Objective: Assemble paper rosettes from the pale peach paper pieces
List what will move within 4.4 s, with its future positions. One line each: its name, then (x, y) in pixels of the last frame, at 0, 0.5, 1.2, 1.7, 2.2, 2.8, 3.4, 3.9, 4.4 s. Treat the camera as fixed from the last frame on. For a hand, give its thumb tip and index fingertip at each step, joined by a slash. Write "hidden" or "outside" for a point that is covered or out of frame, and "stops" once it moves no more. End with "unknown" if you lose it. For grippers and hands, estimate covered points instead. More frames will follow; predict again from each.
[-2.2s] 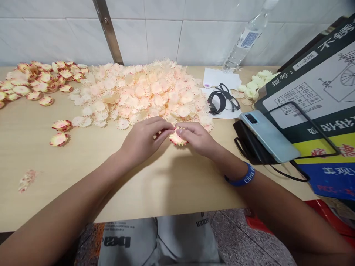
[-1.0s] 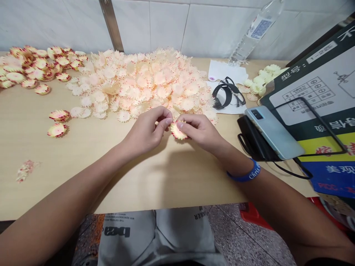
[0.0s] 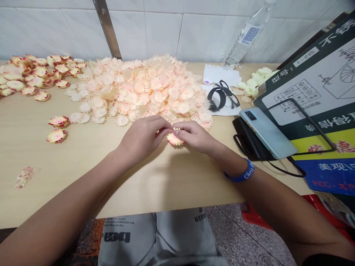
red-edged peach paper rosette: (175, 138) (168, 136) (174, 129) (172, 129) (172, 134) (170, 134) (172, 136) (171, 131) (172, 129)
left hand: (169, 130)/(170, 133) (159, 127)/(164, 130) (160, 116)/(159, 128) (161, 116)/(164, 117) (167, 126)/(171, 128) (162, 126)/(161, 132) (165, 131)/(163, 139) (164, 130)/(164, 133) (163, 125)/(168, 128)
right hand: (171, 131)/(182, 138) (167, 132)/(176, 140) (169, 124)/(177, 136) (169, 122)/(180, 133) (171, 126)/(177, 136) (169, 127)/(178, 138) (169, 130)/(177, 140) (169, 130)/(179, 136) (170, 126)/(174, 136)

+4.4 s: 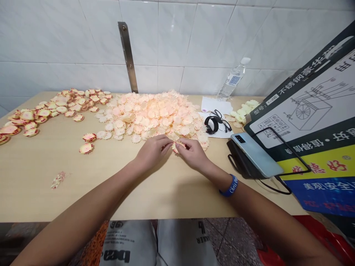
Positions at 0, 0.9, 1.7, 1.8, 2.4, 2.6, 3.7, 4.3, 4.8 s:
left hand: (170, 144)/(174, 146) (177, 145)/(174, 148) (179, 147)/(174, 149) (180, 147)/(174, 150) (180, 143)/(175, 148) (179, 143)/(175, 147) (176, 142)/(175, 144) (175, 144)/(177, 147) (172, 145)/(171, 149)
right hand: (175, 144)/(178, 153) (175, 147)/(177, 154) (173, 146)/(176, 148) (173, 146)/(176, 149) (175, 145)/(176, 144) (176, 145)/(176, 144) (176, 143)/(177, 144) (175, 143)/(176, 146) (173, 145)/(177, 149)

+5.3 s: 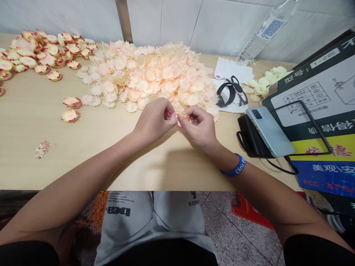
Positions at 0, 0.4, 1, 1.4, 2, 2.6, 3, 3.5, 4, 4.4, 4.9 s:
red-edged peach paper rosette: (181, 120) (185, 116) (177, 126) (173, 132) (166, 148) (166, 151) (166, 154) (166, 155) (164, 146) stops
left hand: (170, 115)/(168, 116) (160, 104)/(160, 112) (88, 128)/(97, 135) (34, 155)/(24, 141) (153, 151)/(158, 149) (157, 153)/(159, 156) (154, 155)/(156, 160) (155, 157)/(156, 162) (158, 155)/(159, 156) (160, 152)/(161, 153) (158, 151)/(158, 155)
right hand: (176, 116)/(182, 122) (180, 111)/(183, 114) (170, 124)/(171, 127) (166, 133)/(165, 136) (161, 147)/(165, 152) (161, 151)/(164, 156) (161, 155)/(166, 159) (163, 156)/(169, 159) (160, 152)/(162, 154) (162, 149)/(167, 150) (160, 148)/(169, 150)

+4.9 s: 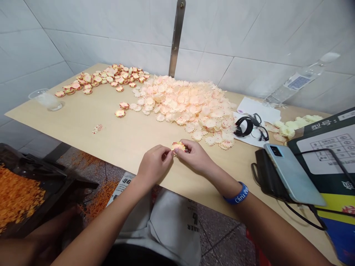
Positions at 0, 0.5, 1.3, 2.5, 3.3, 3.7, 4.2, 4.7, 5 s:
red-edged peach paper rosette: (178, 148) (177, 151) (180, 154) (182, 149) (179, 149) (178, 151) (178, 153) (175, 154) (175, 155)
left hand: (172, 152)/(171, 156) (169, 154)/(169, 161) (172, 161)/(172, 169) (106, 134)/(110, 134) (173, 150)/(173, 150) (170, 151)/(170, 152) (174, 153)/(171, 155) stops
right hand: (175, 149)/(182, 153) (173, 153)/(181, 158) (174, 157)/(181, 165) (175, 149)/(179, 157) (174, 148)/(177, 158) (172, 151)/(172, 154) (171, 154)/(173, 156) (168, 154)/(171, 156) (168, 154)/(171, 156)

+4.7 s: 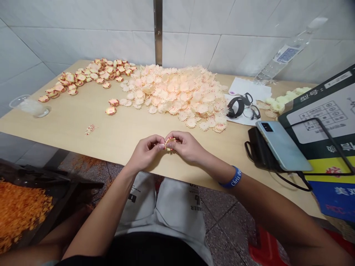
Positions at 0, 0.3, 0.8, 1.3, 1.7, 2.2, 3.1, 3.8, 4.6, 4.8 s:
red-edged peach paper rosette: (170, 143) (170, 144) (174, 137) (173, 140) (172, 141) (171, 144) (171, 142) (170, 140) (167, 144) (172, 143)
left hand: (168, 144)/(164, 147) (169, 144)/(165, 147) (175, 150)/(169, 154) (168, 140)/(166, 142) (168, 140)/(164, 143) (168, 142)/(165, 145) (165, 140)/(162, 142) (163, 142)/(165, 143) (160, 147)/(159, 150) (157, 144)/(157, 147)
right hand: (163, 145)/(167, 147) (163, 145)/(167, 147) (167, 138)/(170, 140) (165, 139)/(168, 142) (163, 141)/(167, 144) (163, 143)/(167, 145) (164, 141)/(165, 142) (166, 139)/(165, 143) (162, 144)/(168, 148) (165, 141)/(170, 144)

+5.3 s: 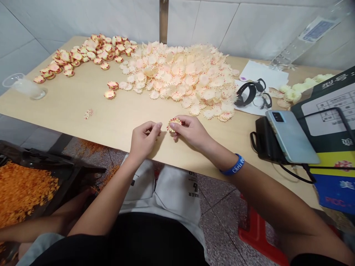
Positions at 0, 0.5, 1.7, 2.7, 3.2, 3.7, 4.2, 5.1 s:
red-edged peach paper rosette: (174, 126) (176, 122) (211, 98) (203, 104) (202, 106) (186, 112) (211, 91) (203, 95)
left hand: (161, 125)/(160, 137) (156, 121)/(156, 135) (172, 130)/(164, 115) (124, 119)/(115, 107) (120, 124)/(120, 109) (134, 113)/(133, 98) (204, 80)/(206, 87) (199, 81)/(194, 88)
right hand: (167, 125)/(171, 130) (171, 121)/(171, 125) (208, 94)/(204, 99) (199, 101)/(197, 106) (197, 101)/(197, 110) (181, 109)/(186, 107) (210, 84)/(210, 93) (201, 91)/(205, 98)

